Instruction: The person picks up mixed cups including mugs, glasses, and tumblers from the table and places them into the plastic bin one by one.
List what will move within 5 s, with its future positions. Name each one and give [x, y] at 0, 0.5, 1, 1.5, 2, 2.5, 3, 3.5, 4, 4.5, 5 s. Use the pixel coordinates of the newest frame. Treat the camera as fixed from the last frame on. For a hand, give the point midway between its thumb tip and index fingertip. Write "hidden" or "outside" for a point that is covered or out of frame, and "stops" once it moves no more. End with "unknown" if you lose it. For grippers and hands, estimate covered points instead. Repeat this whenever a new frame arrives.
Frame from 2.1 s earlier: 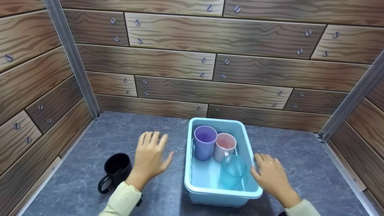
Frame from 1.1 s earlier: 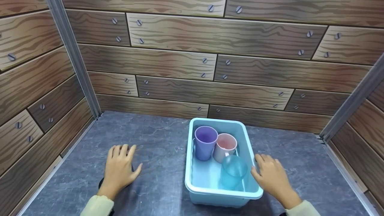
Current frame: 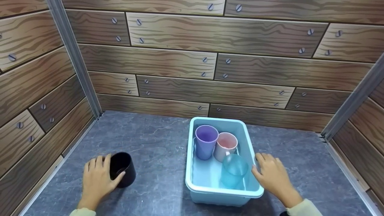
black mug: [122, 169] [122, 169] [122, 169] [122, 169] [126, 166] [126, 165] [129, 163] stops
left hand: [126, 164] [122, 170] [124, 170] [124, 170] [128, 167] [128, 167] [131, 164] [135, 161] [133, 162] [127, 160] [119, 163]

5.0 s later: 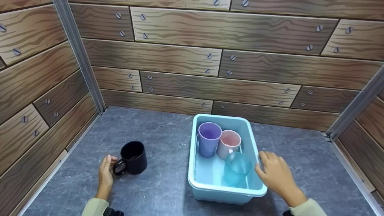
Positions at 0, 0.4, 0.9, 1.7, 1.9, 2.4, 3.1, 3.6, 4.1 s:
black mug: [134, 158] [133, 158] [134, 157] [133, 157] [134, 157] [136, 157] [139, 151] stops
left hand: [122, 159] [125, 162] [127, 164] [126, 161] [128, 163] [132, 165] [134, 155] [130, 153] [131, 154]

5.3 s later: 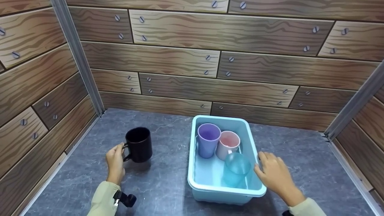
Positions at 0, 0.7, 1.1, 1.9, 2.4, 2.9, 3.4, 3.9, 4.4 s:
black mug: [139, 145] [153, 140] [157, 138] [177, 140] [190, 140] [200, 141] [209, 143] [216, 147] [216, 149]
left hand: [130, 151] [141, 143] [144, 142] [163, 141] [177, 140] [189, 138] [199, 138] [206, 141] [207, 142]

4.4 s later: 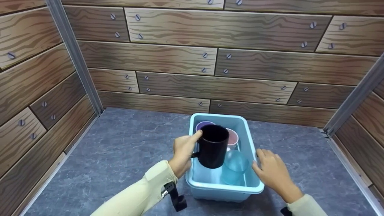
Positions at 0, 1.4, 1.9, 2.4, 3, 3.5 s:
black mug: [213, 146] [209, 149] [212, 152] [213, 155] [213, 159] [212, 164]
left hand: [204, 140] [208, 148] [212, 149] [215, 151] [216, 153] [216, 157]

